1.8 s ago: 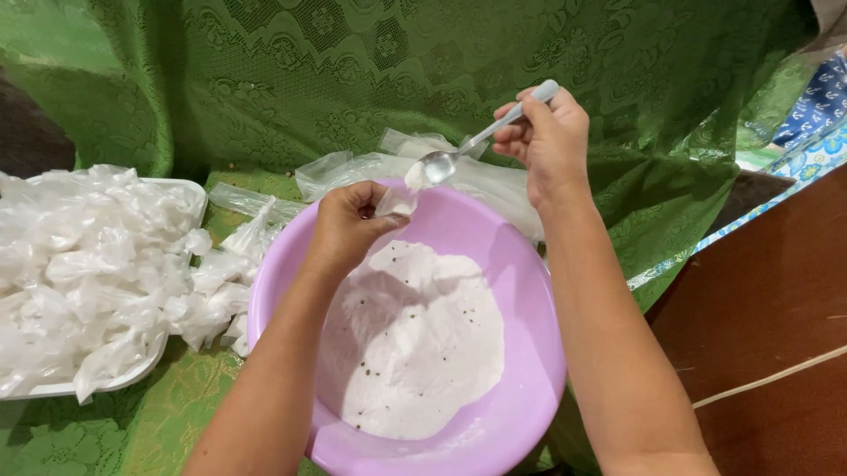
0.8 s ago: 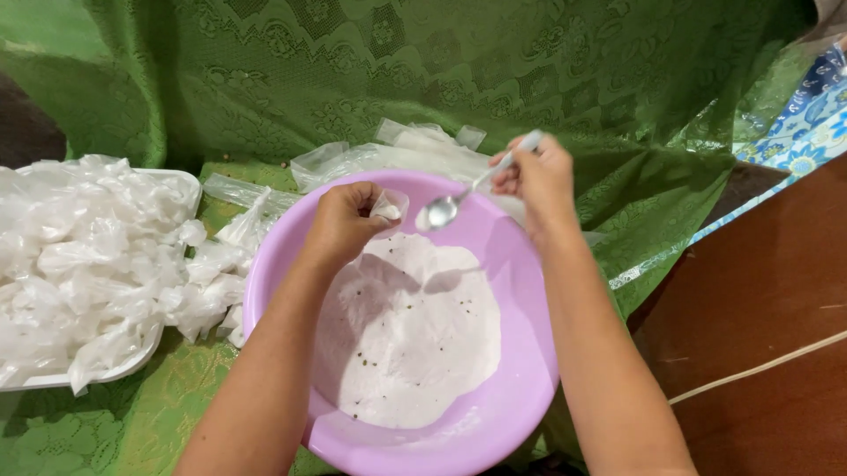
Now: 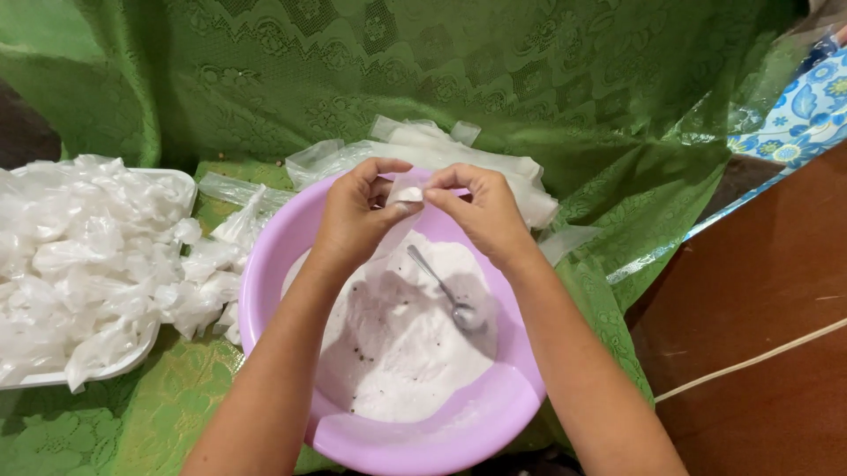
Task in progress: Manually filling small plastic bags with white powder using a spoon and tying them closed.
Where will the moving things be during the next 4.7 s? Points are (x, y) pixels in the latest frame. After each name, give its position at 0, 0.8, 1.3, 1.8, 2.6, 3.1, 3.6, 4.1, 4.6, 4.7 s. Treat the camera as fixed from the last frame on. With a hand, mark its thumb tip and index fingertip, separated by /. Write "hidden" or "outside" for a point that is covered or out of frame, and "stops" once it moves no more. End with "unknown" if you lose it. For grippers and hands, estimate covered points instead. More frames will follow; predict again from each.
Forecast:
small clear plastic bag: (401, 212) (427, 215) (409, 196) (447, 171) (448, 188) (442, 210) (442, 207) (397, 207) (408, 217) (407, 216)
left hand: (417, 210)/(409, 168) (394, 247)/(403, 220) (423, 202)/(428, 218) (429, 213)/(429, 232) (435, 228)/(426, 247) (445, 258)/(447, 233) (429, 229)/(421, 234) (403, 180)/(404, 180) (421, 216)/(417, 211) (422, 214)/(419, 202)
right hand: (424, 192)/(423, 186) (452, 162)/(455, 164) (439, 161)/(437, 167) (511, 90)/(507, 92) (449, 146)/(452, 154) (443, 163)/(417, 176) (486, 165)/(468, 181) (403, 215)/(399, 223) (441, 192)/(430, 191) (444, 193)/(434, 192)

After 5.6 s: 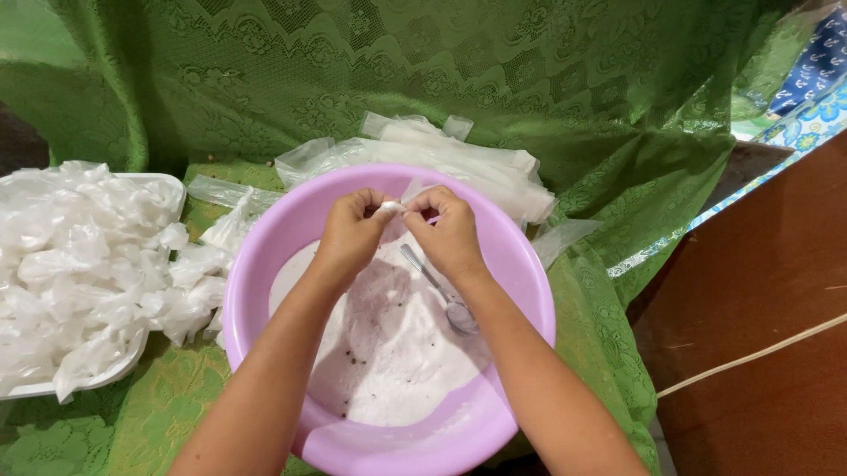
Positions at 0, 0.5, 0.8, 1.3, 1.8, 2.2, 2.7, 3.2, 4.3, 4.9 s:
small clear plastic bag: hidden hidden hidden hidden hidden (401, 140) (407, 215) (407, 216) (401, 200) (392, 205)
left hand: (395, 209)/(399, 210) (401, 218)/(400, 217) (381, 225)/(381, 218) (294, 193)/(270, 177) (360, 209)/(349, 190) (373, 213)/(360, 183) (410, 231)/(414, 212) (396, 226)/(395, 233) (388, 213)/(388, 214) (414, 237)/(396, 217)
right hand: (407, 216)/(407, 211) (409, 217)/(404, 219) (425, 202)/(422, 202) (422, 226)/(419, 213) (422, 150)/(410, 144) (417, 142)/(410, 135) (424, 202)/(424, 210) (437, 204)/(437, 210) (512, 372)/(393, 348) (402, 188)/(407, 197)

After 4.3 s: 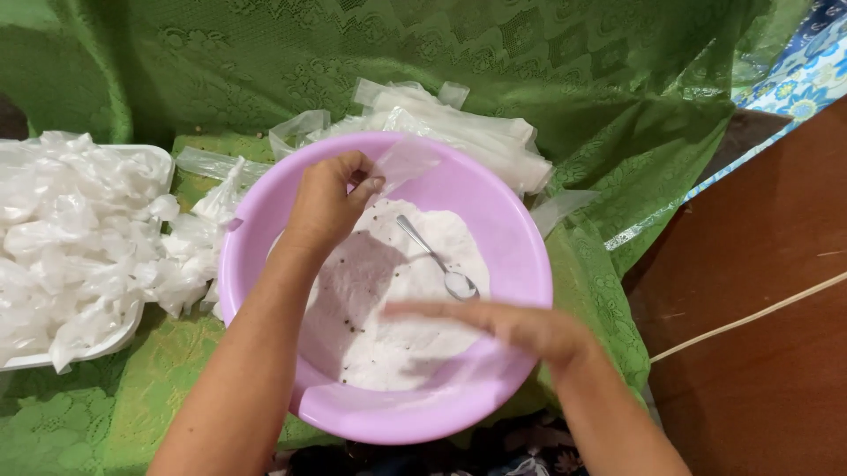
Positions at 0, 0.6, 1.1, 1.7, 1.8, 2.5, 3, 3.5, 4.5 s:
metal spoon: (438, 260) (438, 260) (432, 261) (433, 196) (420, 210) (474, 145) (461, 150) (453, 145) (449, 219)
small clear plastic bag: (393, 169) (384, 174) (338, 158) (365, 204) (368, 210) (384, 232) (389, 240) (390, 243) (404, 221)
left hand: (380, 183)/(380, 184) (407, 206)/(388, 186) (336, 136)/(316, 142) (361, 186)/(357, 182) (367, 193)/(362, 180) (388, 219)/(386, 218) (397, 223)/(395, 224) (398, 225)/(396, 224) (402, 224)/(396, 217)
right hand: (507, 332)/(387, 315) (394, 155)/(399, 166) (410, 241)/(416, 238) (448, 158)/(439, 166) (428, 178)/(421, 186) (521, 99)/(512, 104) (499, 104)/(492, 108) (491, 90)/(478, 100) (410, 192)/(416, 193)

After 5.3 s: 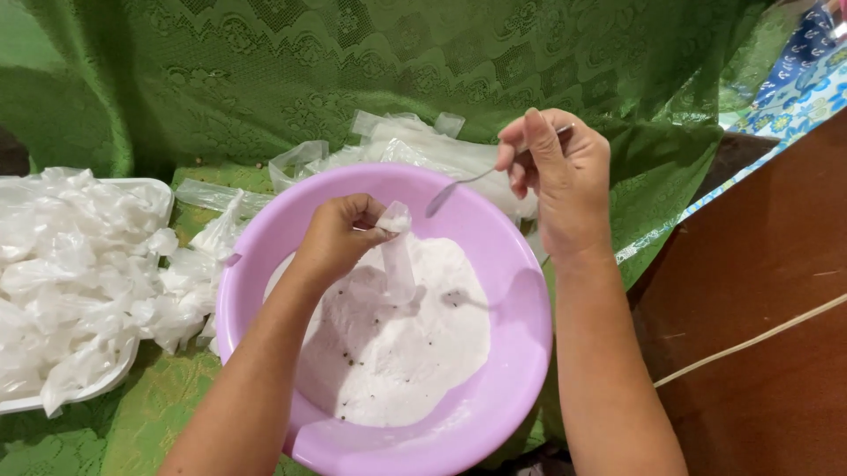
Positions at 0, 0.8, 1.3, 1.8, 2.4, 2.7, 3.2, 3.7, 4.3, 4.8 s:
metal spoon: (487, 172) (463, 218) (415, 256) (466, 189) (472, 208) (427, 232) (452, 190) (432, 232) (422, 240) (422, 240)
small clear plastic bag: (397, 251) (377, 238) (365, 249) (384, 245) (383, 244) (382, 230) (401, 216) (386, 203) (419, 213) (383, 216)
left hand: (394, 240)/(390, 225) (364, 225)/(367, 208) (367, 261)/(369, 252) (373, 257)/(379, 243) (384, 247)/(388, 237) (382, 238)/(383, 226) (399, 249)/(398, 216) (382, 222)/(391, 240) (405, 228)/(406, 250) (356, 218)/(347, 220)
right hand: (529, 108)/(506, 139) (487, 157)/(470, 184) (436, 212)/(426, 223) (525, 140)/(508, 147) (458, 157)/(449, 161) (400, 211)/(405, 215) (421, 149)/(425, 160) (446, 173)/(468, 146) (449, 171)/(433, 177) (407, 209)/(407, 215)

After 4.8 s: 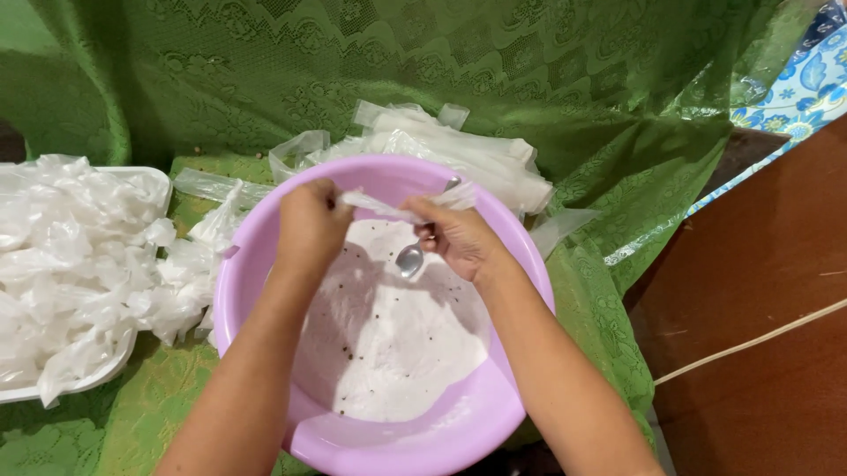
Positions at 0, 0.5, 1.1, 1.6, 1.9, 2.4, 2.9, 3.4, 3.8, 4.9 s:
small clear plastic bag: (383, 209) (384, 222) (381, 187) (387, 202) (385, 196) (380, 213) (311, 176) hidden hidden hidden
small clear plastic bag: hidden hidden hidden hidden hidden hidden hidden hidden (378, 118) (348, 140)
left hand: (355, 211)/(346, 213) (387, 221)/(383, 222) (369, 196)/(371, 195) (390, 203)/(388, 201) (382, 189)/(388, 206) (381, 205)/(377, 227) (322, 174)/(315, 176) (326, 204)/(304, 175) (348, 169)/(390, 215) (353, 218)/(353, 216)
right hand: (407, 202)/(407, 208) (406, 202)/(408, 197) (419, 188)/(436, 141) (396, 213)/(397, 209) (392, 211)/(391, 206) (383, 231)/(388, 235) (434, 191)/(433, 198) (437, 160)/(426, 154) (404, 152)/(393, 131) (394, 147)/(385, 142)

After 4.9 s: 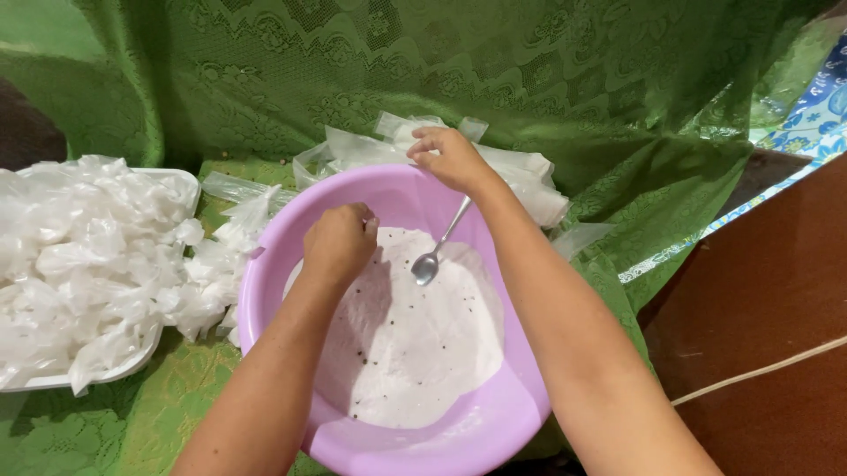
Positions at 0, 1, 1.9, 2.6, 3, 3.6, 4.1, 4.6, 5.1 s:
metal spoon: (443, 239) (443, 239) (428, 231) (441, 222) (508, 152) (506, 163) (506, 152) (458, 248) (480, 151)
small clear plastic bag: (372, 149) (404, 228) (378, 237) (375, 227) (377, 234) (378, 250) (381, 243) (383, 257) (391, 250)
left hand: (373, 225)/(373, 223) (397, 205)/(401, 199) (390, 212)/(385, 189) (387, 212)/(385, 213) (400, 207)/(399, 211) (422, 229)/(409, 216) (410, 231)/(404, 217) (411, 251)/(412, 227) (422, 241)/(416, 211)
right hand: (416, 157)/(407, 153) (399, 308)/(385, 292) (426, 210)/(433, 212) (466, 191)/(459, 194) (563, 119)/(556, 113) (560, 124)/(553, 117) (550, 111)/(531, 119) (466, 213)/(459, 219) (515, 103)/(500, 110)

